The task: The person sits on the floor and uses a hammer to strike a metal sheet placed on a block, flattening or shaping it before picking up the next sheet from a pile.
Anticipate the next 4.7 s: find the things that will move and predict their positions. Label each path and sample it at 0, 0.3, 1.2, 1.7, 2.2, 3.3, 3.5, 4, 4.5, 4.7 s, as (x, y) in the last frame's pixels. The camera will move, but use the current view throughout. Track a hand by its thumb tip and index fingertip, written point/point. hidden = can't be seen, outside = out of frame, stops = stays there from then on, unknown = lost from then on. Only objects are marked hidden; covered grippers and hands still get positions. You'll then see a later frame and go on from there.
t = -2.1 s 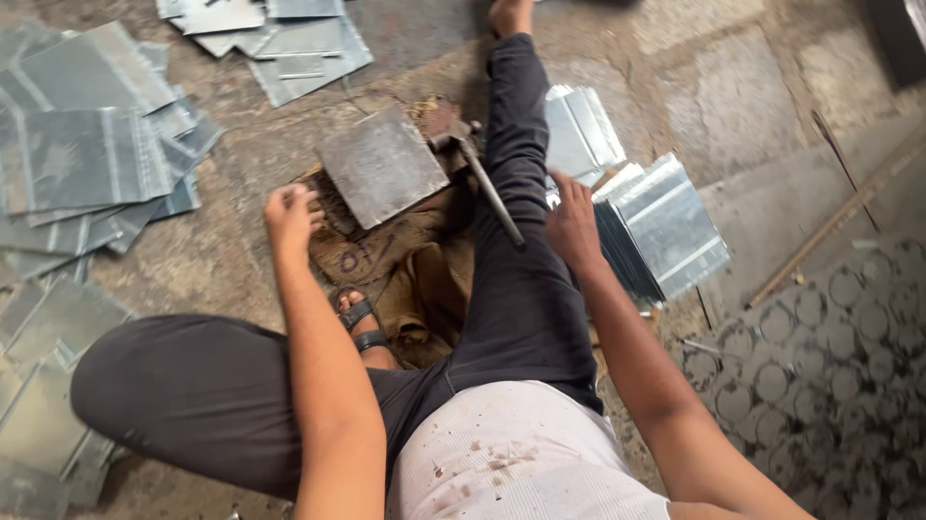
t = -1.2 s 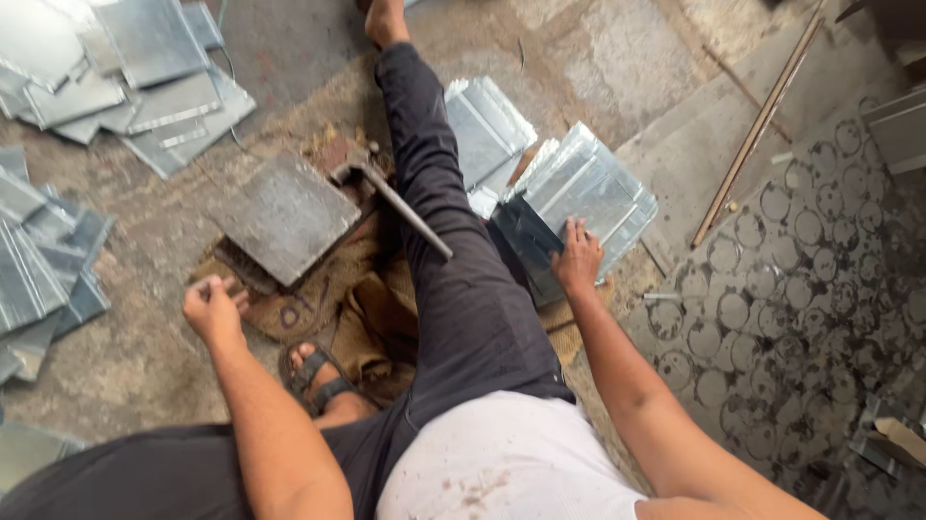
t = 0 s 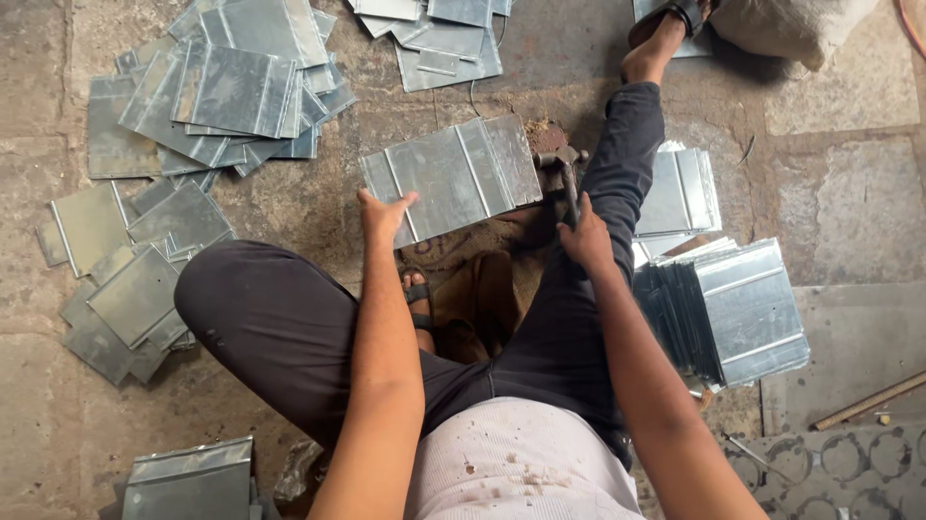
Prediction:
ball-peen hammer: (570, 191) (570, 199) (528, 194) (556, 182) (528, 170) (545, 141) (530, 156) (543, 218) (752, 184) (868, 327)
ribbed galvanized metal sheet: (437, 183) (439, 172) (440, 152) (441, 152) (441, 157) (447, 176) (448, 182) (454, 160) (460, 148) (462, 151)
left hand: (410, 195)/(363, 191) (424, 182)/(366, 170) (423, 164)/(379, 159) (425, 166)/(377, 157) (426, 168)/(376, 158) (424, 184)/(378, 165) (426, 186)/(381, 171) (430, 169)/(391, 170) (443, 159)/(399, 165) (444, 159)/(404, 169)
right hand: (557, 224)/(585, 187) (559, 199)/(564, 195) (535, 215)/(536, 179) (546, 215)/(553, 184) (538, 193)/(539, 163) (547, 173)/(553, 150) (537, 169)/(542, 150) (543, 236)/(543, 247) (639, 252)/(620, 240) (777, 324)/(718, 258)

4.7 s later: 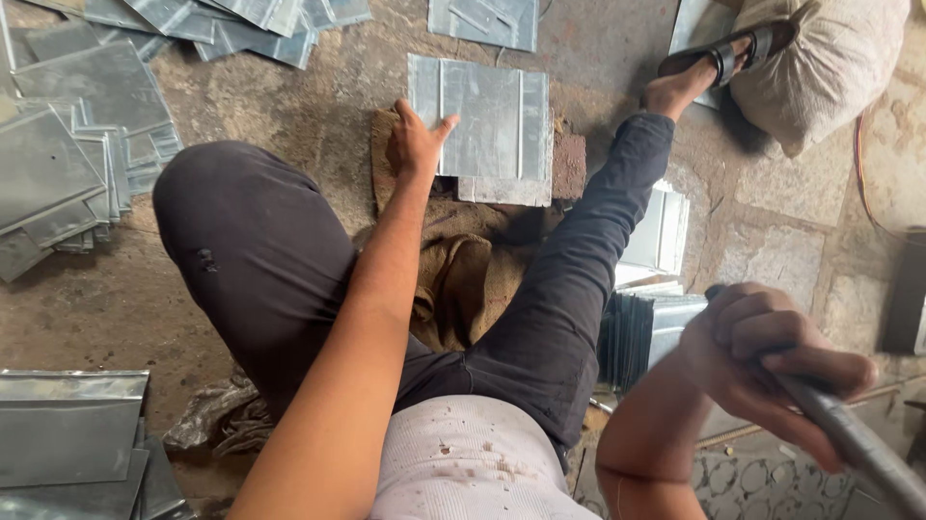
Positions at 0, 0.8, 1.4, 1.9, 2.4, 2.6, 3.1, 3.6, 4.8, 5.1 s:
ball-peen hammer: (861, 441) (843, 433) (821, 265) (535, 225) (542, 228) (532, 230) (530, 230) (528, 232) (519, 217) (515, 218)
ribbed galvanized metal sheet: (477, 118) (475, 122) (471, 115) (467, 116) (475, 114) (473, 109) (467, 113) (468, 114) (460, 110) (454, 112)
left hand: (457, 120)/(407, 113) (451, 120)/(405, 116) (446, 116)/(404, 117) (446, 116)/(398, 108) (449, 114)/(398, 99) (446, 119)/(399, 94) (437, 128)/(393, 90) (438, 132)/(391, 92) (434, 137)/(379, 92) (429, 140)/(374, 96)
right hand: (792, 419)/(756, 341) (748, 350)/(741, 315) (735, 302)/(731, 276) (538, 262)/(531, 266) (528, 267)/(524, 278) (518, 265)/(515, 278) (511, 266)/(511, 278) (510, 271)/(511, 276) (506, 239)/(503, 241) (506, 235)/(509, 232)

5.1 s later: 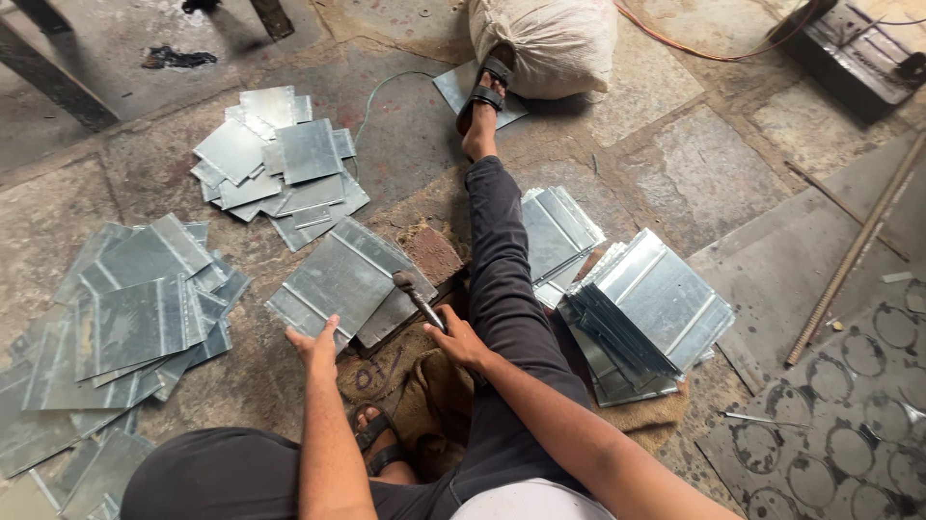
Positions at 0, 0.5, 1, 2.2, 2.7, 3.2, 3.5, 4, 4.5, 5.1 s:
right hand: (427, 325)/(434, 318) (443, 319)/(448, 332) (434, 322)/(443, 327) (430, 327)/(438, 338) (432, 330)/(442, 343) stops

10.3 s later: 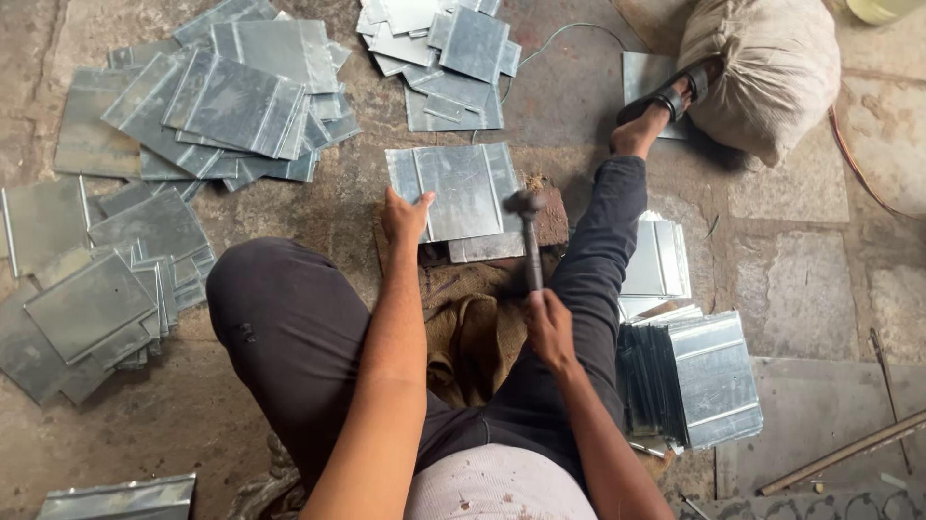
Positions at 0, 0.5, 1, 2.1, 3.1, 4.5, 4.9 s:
ball-peen hammer: (531, 253) (606, 261) (788, 260) (525, 245) (772, 206) (654, 176) (549, 233)
right hand: (539, 290)/(529, 304) (583, 293)/(570, 300) (692, 312)/(655, 297) (543, 276)/(543, 282) (682, 286)/(654, 267) (634, 260)/(604, 267) (549, 269)/(550, 272)

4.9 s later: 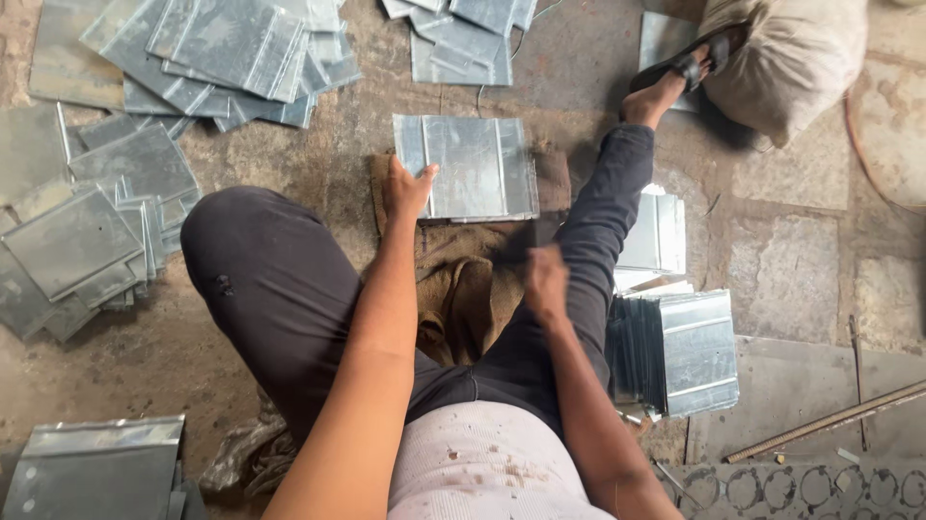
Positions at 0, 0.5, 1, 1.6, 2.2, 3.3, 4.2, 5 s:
ball-peen hammer: (548, 209) (807, 297) (676, 155) (563, 166) (509, 195) (828, 205) (782, 231) (583, 175)
ribbed galvanized metal sheet: (462, 166) (459, 175) (460, 175) (459, 175) (455, 171) (463, 179) (459, 184) (456, 198)
left hand: (434, 170)/(392, 158) (432, 176)/(387, 168) (432, 176)/(388, 166) (428, 175)/(385, 163) (431, 172)/(388, 161) (433, 181)/(391, 173) (429, 188)/(389, 180) (426, 199)/(383, 189)
right hand: (544, 246)/(544, 249) (653, 263)/(632, 236) (630, 228)/(608, 231) (556, 234)/(557, 239) (531, 231)/(524, 243) (750, 232)/(706, 207) (641, 223)/(623, 206) (556, 233)/(549, 235)

